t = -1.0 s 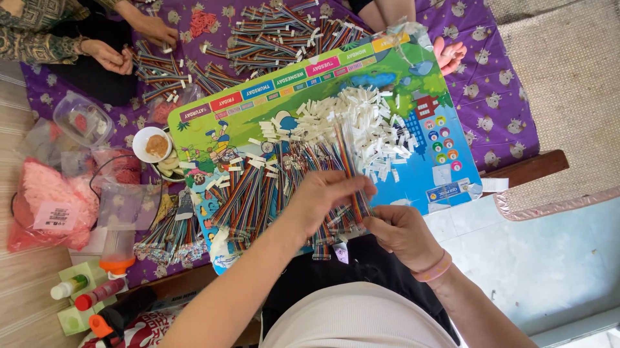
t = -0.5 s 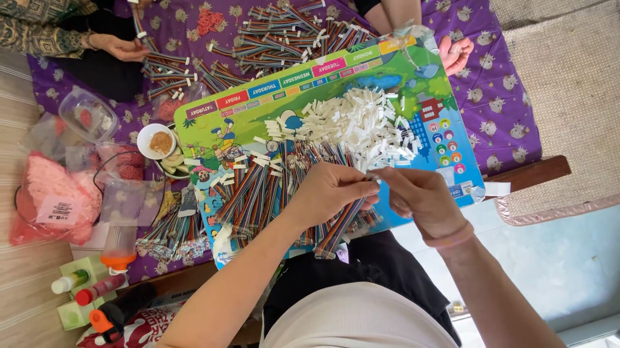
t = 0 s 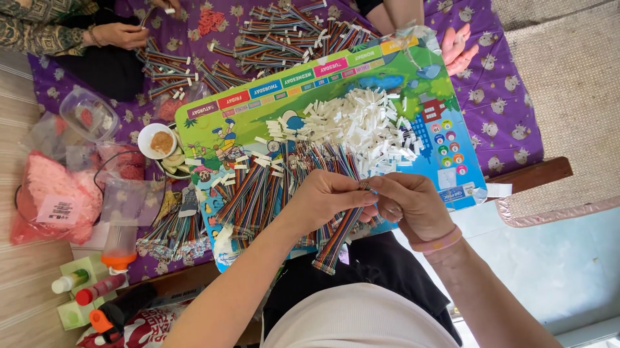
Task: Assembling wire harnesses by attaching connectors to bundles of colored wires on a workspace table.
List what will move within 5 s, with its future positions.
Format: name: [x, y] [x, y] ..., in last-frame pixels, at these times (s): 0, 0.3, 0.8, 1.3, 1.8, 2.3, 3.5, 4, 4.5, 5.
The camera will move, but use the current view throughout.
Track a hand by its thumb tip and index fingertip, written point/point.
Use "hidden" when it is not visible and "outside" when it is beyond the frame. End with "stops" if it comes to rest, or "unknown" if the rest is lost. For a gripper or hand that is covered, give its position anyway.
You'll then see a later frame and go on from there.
multicolored wire bundle: [342, 228] [339, 235] [333, 228] [332, 228] [328, 217] [322, 225] [318, 228] stops
left hand: [369, 197]/[375, 198] [373, 197]/[376, 202] [367, 198]/[373, 198] [364, 196]/[370, 199] [361, 191]/[365, 199] [359, 211]/[364, 217] [363, 221]/[365, 227] [362, 219]/[362, 224] [362, 220]/[360, 226] [357, 220]/[357, 228]
right hand: [371, 180]/[364, 184] [370, 174]/[364, 180] [370, 175]/[361, 183] [374, 177]/[370, 193] [378, 172]/[359, 176] [372, 204]/[361, 190] [377, 207]/[368, 205] [381, 208]/[370, 203] [379, 212]/[368, 206] [373, 212]/[367, 208]

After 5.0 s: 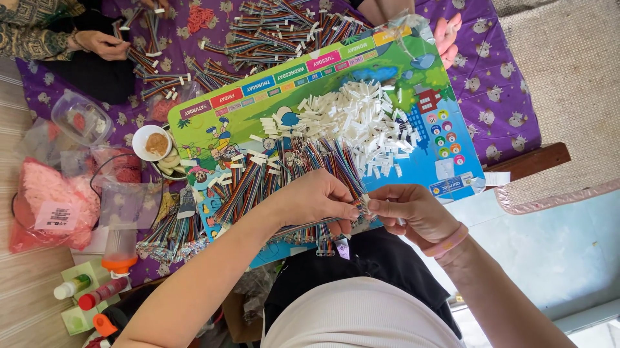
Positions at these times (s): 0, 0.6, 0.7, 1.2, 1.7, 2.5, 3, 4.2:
multicolored wire bundle: [314, 222] [312, 222] [310, 221] [311, 213] [311, 218] [315, 221] [238, 194] hidden
small white plastic connector: [366, 204] [364, 202] [362, 205] [361, 198] [361, 202] [351, 205] hidden hidden
multicolored wire bundle: hidden hidden hidden hidden hidden hidden [337, 187] [347, 156]
left hand: [356, 216]/[355, 224] [350, 215]/[356, 229] [346, 214]/[352, 228] [346, 206]/[350, 222] [346, 213]/[352, 224] [345, 215]/[336, 226] [257, 171]/[244, 156] [368, 191]/[375, 187]
right hand: [372, 207]/[366, 203] [364, 209]/[362, 207] [363, 211]/[361, 208] [360, 205]/[359, 204] [360, 211]/[359, 210] [351, 213]/[351, 213] [339, 208]/[349, 197] [362, 203]/[359, 217]

